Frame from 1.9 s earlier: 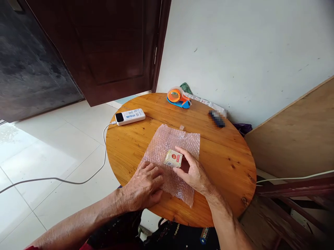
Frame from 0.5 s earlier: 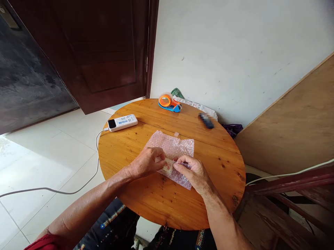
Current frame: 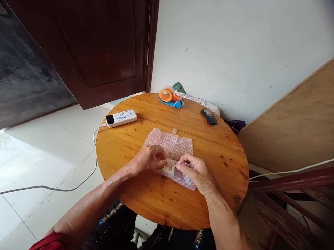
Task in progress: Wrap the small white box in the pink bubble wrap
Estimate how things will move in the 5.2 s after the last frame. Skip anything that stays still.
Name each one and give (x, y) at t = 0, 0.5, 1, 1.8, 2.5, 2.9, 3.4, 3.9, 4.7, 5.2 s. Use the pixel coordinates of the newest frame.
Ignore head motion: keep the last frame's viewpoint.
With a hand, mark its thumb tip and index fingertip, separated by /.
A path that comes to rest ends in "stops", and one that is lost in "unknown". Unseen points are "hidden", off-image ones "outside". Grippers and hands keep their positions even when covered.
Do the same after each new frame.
pink bubble wrap sheet: (171, 154) (169, 157) (164, 149) (158, 151) (165, 150) (172, 149) (178, 159) (177, 154) (171, 150) (170, 148)
left hand: (163, 161)/(163, 162) (164, 161)/(169, 157) (162, 158)/(165, 154) (140, 157)/(138, 151) (156, 156)/(154, 156) (168, 170)/(170, 170) (166, 167)/(166, 174) (168, 167)/(169, 169) (172, 170)/(176, 151) (167, 168)/(174, 152)
right hand: (176, 164)/(179, 166) (185, 159)/(181, 160) (172, 169)/(169, 166) (175, 167)/(164, 165) (171, 165)/(162, 158) (170, 166)/(160, 141) (192, 169)/(193, 158) (185, 167)/(195, 153) (178, 166)/(176, 150) (172, 176)/(166, 148)

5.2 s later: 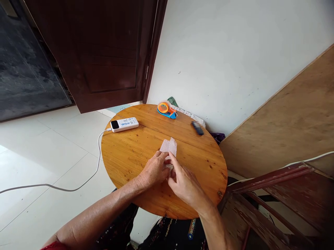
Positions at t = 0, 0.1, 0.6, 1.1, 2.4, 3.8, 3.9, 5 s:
pink bubble wrap sheet: (169, 151) (169, 152) (169, 156) (168, 153) (168, 177) (167, 158) stops
left hand: (166, 168)/(171, 156) (165, 169)/(170, 155) (165, 171)/(171, 159) (165, 171)/(175, 159) (162, 177)/(171, 164) (168, 163)/(165, 142) (168, 163)/(165, 142) (168, 160)/(167, 144)
right hand: (170, 175)/(166, 152) (174, 172)/(172, 151) (173, 155)/(174, 155) (168, 151)/(169, 151) (173, 178)/(168, 170) (172, 150)/(171, 151) (171, 150)/(170, 150) (171, 151)/(167, 151)

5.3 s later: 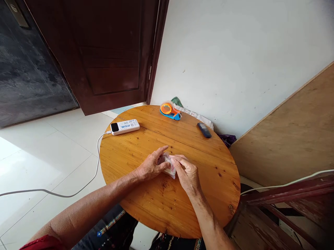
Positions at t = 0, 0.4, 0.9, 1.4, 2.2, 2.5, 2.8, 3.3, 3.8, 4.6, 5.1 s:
right hand: (173, 158)/(168, 158) (172, 164)/(165, 157) (170, 166)/(166, 161) (167, 166)/(164, 165) (170, 168)/(172, 159) (171, 167)/(169, 160) (171, 167)/(168, 162) (173, 166)/(167, 161) (182, 162)/(181, 155) (180, 164)/(175, 153) (175, 152)/(173, 152)

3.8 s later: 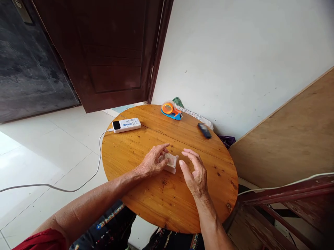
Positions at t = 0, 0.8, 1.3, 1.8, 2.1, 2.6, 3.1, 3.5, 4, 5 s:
right hand: (182, 160)/(181, 153) (180, 162)/(175, 152) (175, 150)/(174, 151) (174, 151)/(170, 155) (174, 159)/(166, 157) (173, 163)/(167, 158) (171, 163)/(167, 162) (174, 163)/(171, 159) (171, 167)/(167, 160) (180, 154)/(178, 155)

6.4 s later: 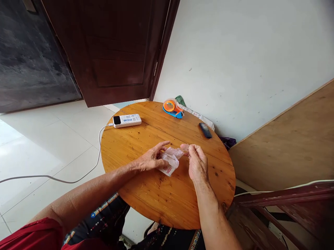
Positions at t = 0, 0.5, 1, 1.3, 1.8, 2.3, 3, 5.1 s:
pink bubble wrap sheet: (171, 160) (169, 163) (167, 163) (169, 163) (169, 160) (171, 161) (168, 160) (159, 166)
small white box with red logo: hidden hidden hidden (165, 174) (166, 171) (163, 170) (165, 168) (162, 163)
left hand: (170, 164)/(170, 144) (169, 161)/(172, 153) (167, 154)/(173, 146) (159, 141)/(164, 139) (160, 145)/(165, 138) (170, 157)/(164, 145) (154, 143)/(150, 129) (165, 202)/(161, 201)
right hand: (190, 145)/(187, 149) (194, 145)/(191, 147) (170, 150)/(174, 157) (187, 146)/(185, 152) (178, 148)/(177, 149) (179, 149)/(169, 148) (181, 151)/(183, 147) (185, 153)/(187, 144)

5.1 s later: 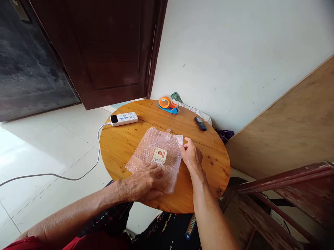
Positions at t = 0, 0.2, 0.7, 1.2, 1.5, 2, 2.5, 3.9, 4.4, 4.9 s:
pink bubble wrap sheet: (157, 158) (157, 157) (155, 157) (155, 157) (155, 157) (161, 153) (159, 154) stops
small white box with red logo: (160, 156) (160, 156) (159, 155) (199, 154) (199, 154) (199, 154) (199, 154) (161, 151) stops
left hand: (163, 191)/(160, 190) (162, 185)/(163, 187) (168, 188)/(168, 180) (168, 188)/(167, 182) (167, 188)/(169, 181) (156, 168)/(158, 153) (166, 187)/(169, 173) (151, 167)/(150, 167) (151, 167)/(150, 167) (151, 178)/(152, 165)
right hand: (181, 145)/(183, 137) (182, 145)/(185, 137) (161, 157)/(158, 146) (201, 155)/(204, 145) (169, 151)/(166, 144) (168, 148)/(169, 141) (179, 145)/(177, 139) (164, 158)/(162, 146) stops

